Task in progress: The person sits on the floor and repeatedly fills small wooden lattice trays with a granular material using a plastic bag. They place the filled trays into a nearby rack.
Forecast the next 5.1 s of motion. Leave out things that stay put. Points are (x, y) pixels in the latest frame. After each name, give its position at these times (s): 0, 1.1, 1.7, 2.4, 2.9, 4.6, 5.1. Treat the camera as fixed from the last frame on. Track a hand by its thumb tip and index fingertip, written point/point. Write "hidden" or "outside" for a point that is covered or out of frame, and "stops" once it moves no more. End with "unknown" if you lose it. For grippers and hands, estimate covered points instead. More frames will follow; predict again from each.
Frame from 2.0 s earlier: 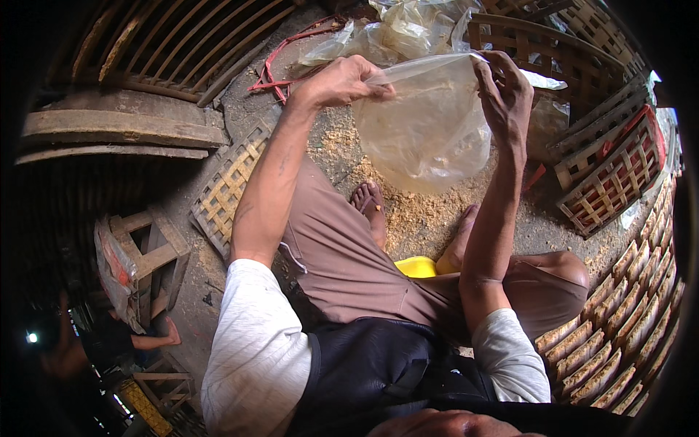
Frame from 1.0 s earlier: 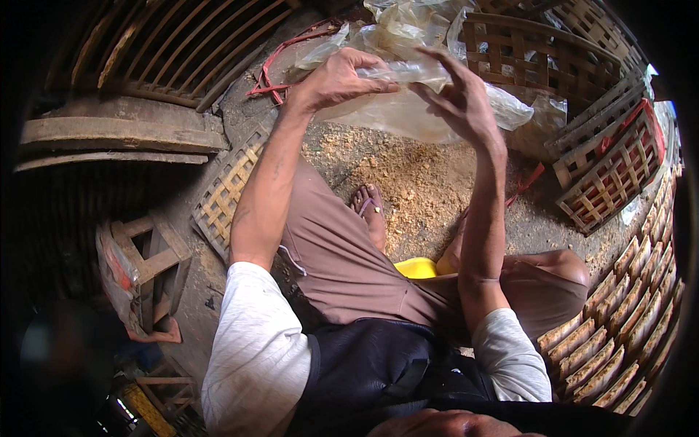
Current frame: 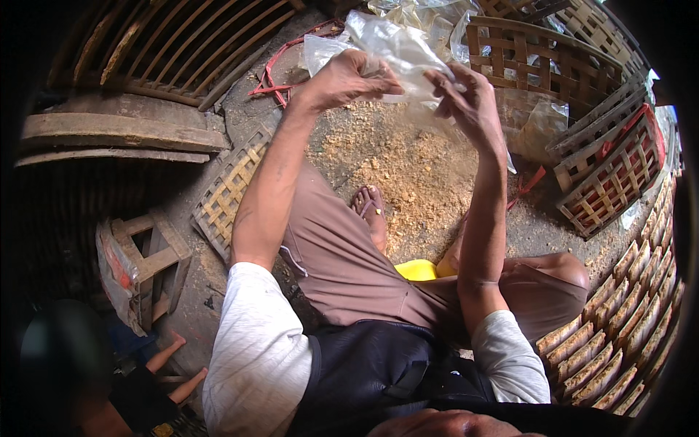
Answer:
clear plastic sheet: (410, 63) (448, 94) (486, 100) (481, 108) (445, 86) (445, 128) (449, 113)
left hand: (396, 90)/(390, 85) (392, 90)/(390, 88) (393, 89)/(395, 85) (385, 73)/(389, 58) (402, 78)/(399, 64) (406, 108)/(414, 95) (409, 97)/(414, 91)
right hand: (438, 72)/(438, 69) (444, 66)/(446, 61) (427, 80)/(432, 48) (436, 80)/(437, 69) (453, 65)/(440, 68) (492, 59)/(485, 61) (485, 51)/(482, 49)

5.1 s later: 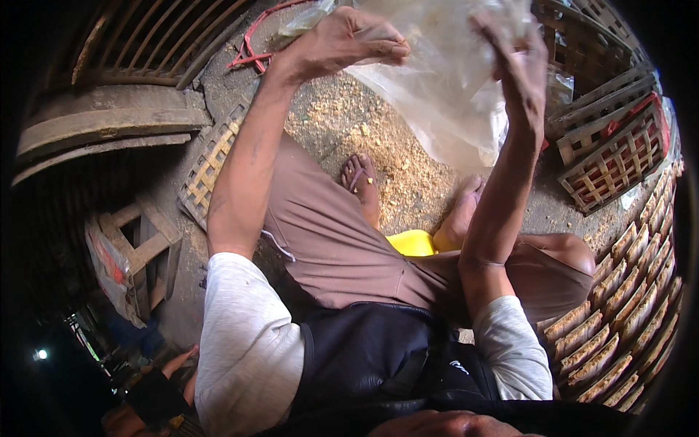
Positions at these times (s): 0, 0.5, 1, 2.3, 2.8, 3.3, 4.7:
clear plastic sheet: (448, 76) (443, 62) (446, 54) (395, 76) (376, 59) (367, 41) (228, 216)
left hand: (401, 59)/(406, 53) (389, 60)/(388, 52) (383, 77)/(379, 67) (341, 29)/(339, 10) outside outside (201, 263)/(199, 262)
right hand: (490, 10)/(485, 9) (475, 22)/(460, 24) (494, 22)/(480, 24) (476, 23)/(478, 28) (484, 65)/(492, 58) (510, 92)/(505, 86) (301, 82)/(308, 75)

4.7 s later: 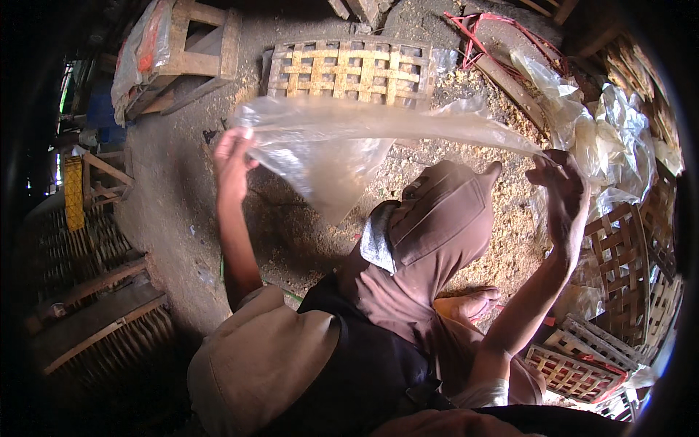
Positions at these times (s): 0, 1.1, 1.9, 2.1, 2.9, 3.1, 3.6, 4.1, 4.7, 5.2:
clear plastic sheet: (349, 142) (370, 97) (359, 91) (358, 93) (356, 93) (359, 91) (352, 86) (360, 83) (359, 73) (413, 112)
bamboo lattice tray: (573, 377) (573, 377) (573, 377) (573, 377) (573, 377) (573, 377) (573, 377) (573, 377) (573, 377) (558, 389)
left hand: (250, 135)/(248, 132) (280, 54)/(269, 52) (387, 115)/(367, 96) (381, 112)/(359, 92) (354, 98)/(330, 86) (355, 92)/(329, 85) (409, 124)/(395, 96) (418, 128)/(412, 101) (450, 87)/(450, 75) (570, 316)/(577, 299)
right hand: (539, 158)/(538, 151) (483, 174)/(476, 169) (464, 205)/(462, 204) (462, 206)/(461, 204) (461, 209)/(458, 208) (461, 209)/(459, 208) (460, 205)/(457, 203) (449, 209)/(446, 207) (558, 235)/(555, 234) (560, 336)/(555, 349)

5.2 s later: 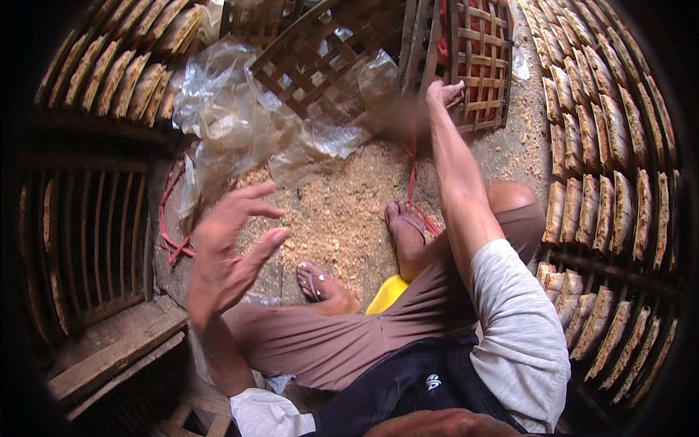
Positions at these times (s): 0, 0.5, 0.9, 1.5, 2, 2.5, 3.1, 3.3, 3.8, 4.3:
bamboo lattice tray: (478, 63) (454, 64) (456, 23) (134, 182) (155, 192) (172, 221) (172, 211) (174, 210) (188, 227) (188, 228)
left hand: (270, 233)/(261, 219) (265, 225)/(252, 204) (243, 226)/(229, 206) (156, 195)/(161, 191) (162, 212)/(171, 226) (141, 218)/(153, 230) (136, 223)/(149, 237) (134, 228)/(150, 239) (132, 228)/(153, 224) (133, 230)/(155, 219)
right hand: (423, 83)/(441, 82) (401, 78)/(424, 70) (432, 10)/(432, 14) (302, 63)/(284, 69) (253, 108)/(270, 109) (239, 161)/(265, 103) (213, 262)/(193, 215) (221, 298)/(195, 259) (211, 255)/(181, 238) (203, 254)/(177, 228)

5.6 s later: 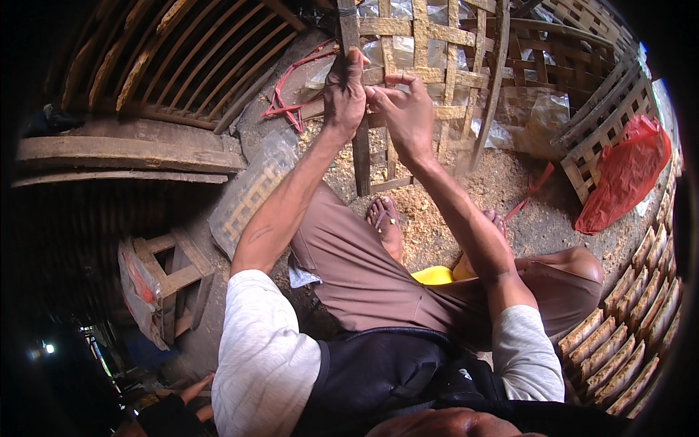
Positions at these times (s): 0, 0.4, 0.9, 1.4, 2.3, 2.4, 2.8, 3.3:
bamboo lattice tray: (421, 71) (415, 72) (421, 79) (425, 82) (432, 87) (433, 86) (414, 74) (416, 70)
left hand: (353, 53)/(367, 67) (344, 52)/(361, 67) (310, 49)/(338, 59) (313, 48)/(340, 58) (330, 54)/(354, 64) (328, 52)/(354, 63) (319, 52)/(343, 60) (325, 49)/(349, 61)
right hand: (372, 89)/(386, 77) (375, 91)/(387, 79) (357, 107)/(361, 87) (361, 106)/(366, 85) (365, 92)/(375, 73) (369, 88)/(377, 71) (394, 106)/(380, 85) (367, 110)/(366, 96)

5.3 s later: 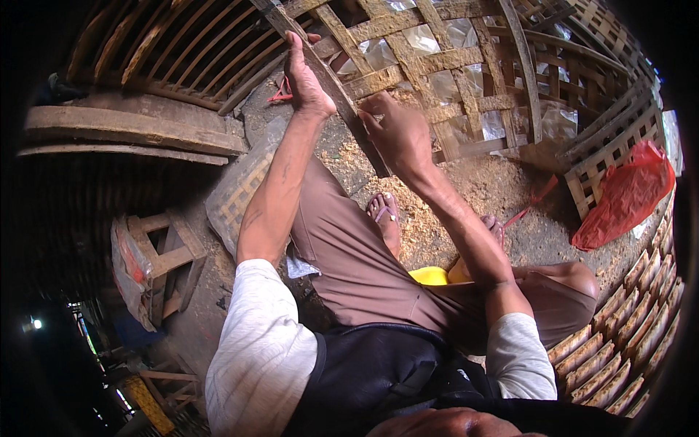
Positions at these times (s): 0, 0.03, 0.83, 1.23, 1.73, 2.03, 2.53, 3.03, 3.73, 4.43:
bamboo lattice tray: (415, 55) (415, 56) (358, 37) (357, 36) (343, 34) (344, 32) (344, 28) (373, 28) (460, 40) (466, 49)
left hand: (284, 36)/(314, 39) (283, 37)/(313, 39) (251, 44)/(280, 40) (247, 47)/(275, 41) (241, 53)/(263, 47) (244, 51)/(264, 45) (245, 53)/(270, 50) (275, 42)/(300, 45) (369, 53)/(376, 65) (382, 66)/(380, 75)
right hand: (363, 118)/(366, 106) (362, 119)/(365, 107) (430, 118)/(423, 108) (430, 108)/(425, 103) (425, 120)/(422, 112) (413, 109)/(415, 100) (437, 90)/(430, 80) (533, 73)/(532, 54) (515, 80)/(524, 65) (510, 82)/(516, 68)

